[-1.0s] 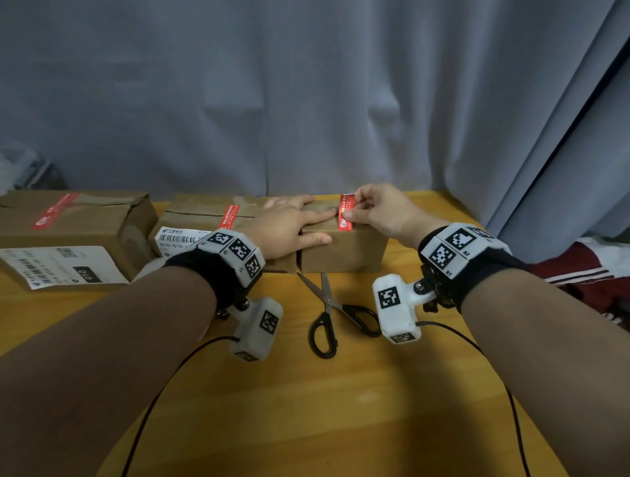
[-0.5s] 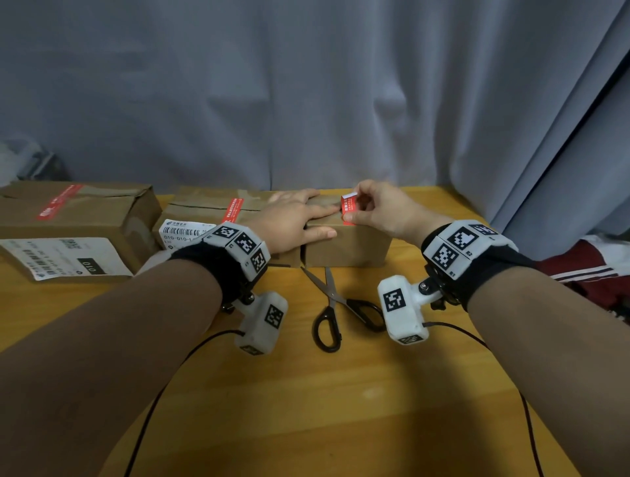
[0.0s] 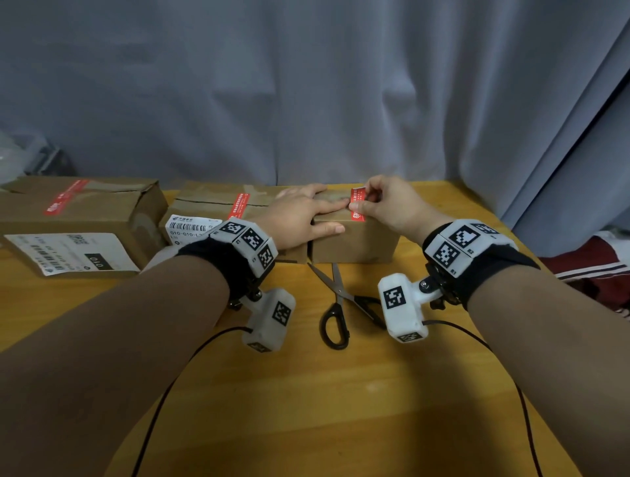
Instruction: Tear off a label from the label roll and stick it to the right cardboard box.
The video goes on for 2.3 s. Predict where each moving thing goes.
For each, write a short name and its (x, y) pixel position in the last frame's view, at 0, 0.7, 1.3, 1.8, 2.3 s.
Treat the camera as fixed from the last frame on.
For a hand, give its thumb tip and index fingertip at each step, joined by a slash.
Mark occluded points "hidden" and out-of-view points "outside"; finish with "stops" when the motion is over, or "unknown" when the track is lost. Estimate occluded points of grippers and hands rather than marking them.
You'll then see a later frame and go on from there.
right hand: (347, 205)/(358, 203) (344, 200)/(356, 194) (348, 183)/(367, 185) (352, 208)/(345, 192) (354, 226)/(355, 189)

